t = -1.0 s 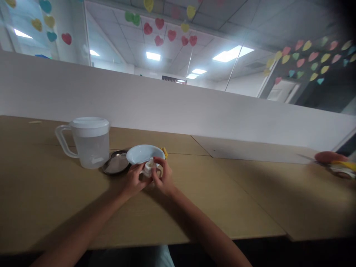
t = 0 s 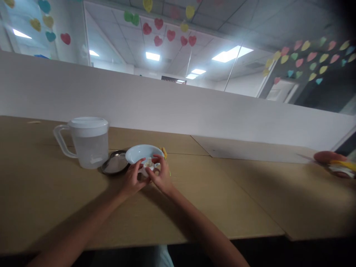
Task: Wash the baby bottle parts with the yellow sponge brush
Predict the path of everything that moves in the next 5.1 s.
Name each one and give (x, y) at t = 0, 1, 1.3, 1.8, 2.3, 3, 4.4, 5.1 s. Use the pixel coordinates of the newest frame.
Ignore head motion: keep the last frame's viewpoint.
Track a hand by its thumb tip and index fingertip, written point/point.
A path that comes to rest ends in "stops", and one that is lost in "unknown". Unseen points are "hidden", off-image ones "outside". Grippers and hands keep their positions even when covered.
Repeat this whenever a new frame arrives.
clear dome bottle cap: (120, 157) (120, 160) (120, 161) (148, 158) (149, 161) (150, 162) (172, 149) (157, 156)
left hand: (150, 177)/(146, 160) (122, 158)/(121, 150) (122, 160)/(120, 155) (143, 165)/(140, 151) (146, 169)/(146, 159) (148, 174)/(146, 164) (151, 178)/(148, 165) (151, 178)/(148, 164)
right hand: (147, 168)/(153, 156) (142, 169)/(150, 160) (142, 169)/(151, 159) (150, 167)/(153, 151) (150, 170)/(152, 160) (150, 170)/(152, 162) (167, 155)/(174, 144) (160, 160)/(162, 150)

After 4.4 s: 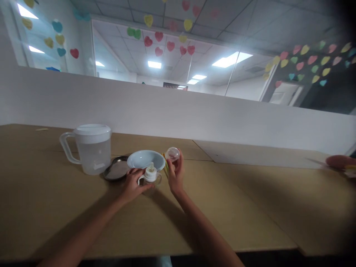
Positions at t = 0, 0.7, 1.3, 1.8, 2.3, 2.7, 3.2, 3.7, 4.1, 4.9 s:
clear dome bottle cap: (173, 154) (158, 161) (142, 163) stops
white screw collar ring: (151, 174) (151, 174) (152, 173) (152, 172) (153, 172) (154, 169) (166, 156) (167, 147) (159, 148) (151, 153)
silicone nipple with straw: (152, 166) (152, 167) (152, 166) (152, 166) (153, 165) (154, 163) (171, 151) (172, 144) (161, 144) (155, 149)
right hand: (168, 161)/(175, 150) (161, 166)/(163, 156) (161, 163)/(158, 161) (147, 176)/(149, 169) (166, 158)/(162, 157) (151, 174)/(153, 161) (166, 160)/(167, 152) (167, 149)/(168, 144) (156, 150)/(158, 146) (147, 158)/(154, 157)

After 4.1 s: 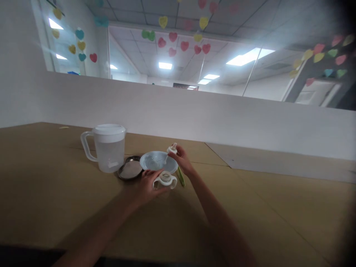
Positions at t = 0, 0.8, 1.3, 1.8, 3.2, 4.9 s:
white screw collar ring: (172, 151) (164, 155) (158, 159) (160, 160) (159, 165) (154, 172)
silicone nipple with straw: (174, 146) (169, 151) (164, 155) (166, 157) (164, 160) (160, 165)
left hand: (168, 188)/(166, 171) (167, 188)/(165, 172) (161, 166)/(157, 152) (165, 165)/(161, 154) (163, 170)/(159, 160) (86, 135)/(77, 135)
right hand: (170, 153)/(171, 148) (160, 160)/(166, 160) (162, 165)/(161, 155) (167, 158)/(163, 158) (163, 161)/(162, 163) (177, 175)/(178, 173)

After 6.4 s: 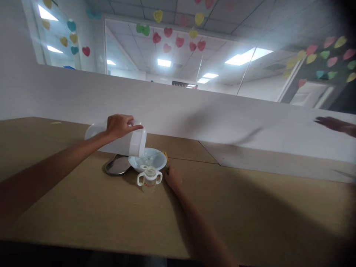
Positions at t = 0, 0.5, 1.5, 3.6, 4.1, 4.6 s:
translucent lidded pitcher: (118, 140) (120, 141) (130, 147) (100, 143) stops
yellow sponge brush: (165, 156) (165, 156) (165, 156) (169, 155) (173, 149) (172, 148)
left hand: (143, 127)/(131, 126) (145, 126)/(134, 126) (149, 125)/(137, 127) (86, 121)/(82, 117) (148, 162)/(153, 162) (149, 167)/(155, 164)
right hand: (167, 173)/(167, 172) (167, 171)/(167, 173) (166, 171)/(167, 173) (170, 170)/(168, 170) (173, 165)/(171, 164) (171, 165)/(170, 164)

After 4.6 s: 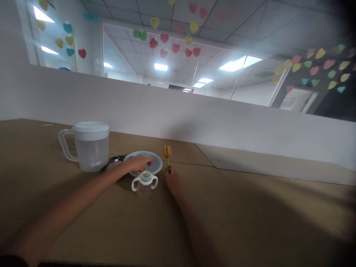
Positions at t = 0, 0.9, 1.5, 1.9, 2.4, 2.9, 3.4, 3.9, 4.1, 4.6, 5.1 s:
yellow sponge brush: (167, 151) (148, 147) (147, 153) (150, 151) (150, 150) (152, 147) (145, 151) (149, 150) (150, 151) (147, 156) (147, 155)
left hand: (144, 171)/(150, 167) (143, 153)/(144, 153) (144, 152)/(142, 151) (141, 153)/(141, 153) (140, 154)/(141, 155) (142, 157)/(143, 156) stops
right hand: (167, 169)/(166, 168) (161, 169)/(158, 163) (162, 170)/(159, 164) (166, 168)/(164, 163) (165, 169)/(162, 163) (165, 168)/(162, 161) (164, 169)/(161, 162) (165, 169)/(162, 162) (165, 170)/(162, 163) (162, 172)/(160, 166) (163, 172)/(160, 166)

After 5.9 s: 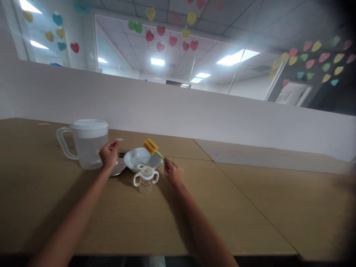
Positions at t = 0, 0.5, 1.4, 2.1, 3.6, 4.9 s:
clear dome bottle cap: (139, 159) (139, 159) (132, 152) (141, 154) (140, 154) hidden
yellow sponge brush: (151, 146) (150, 148) (150, 149) (147, 155) (146, 154) (147, 146)
left hand: (119, 142)/(119, 143) (129, 153)/(129, 150) (134, 151)/(134, 148) (142, 152)/(144, 148) (139, 152)/(139, 149) (144, 160)/(145, 161)

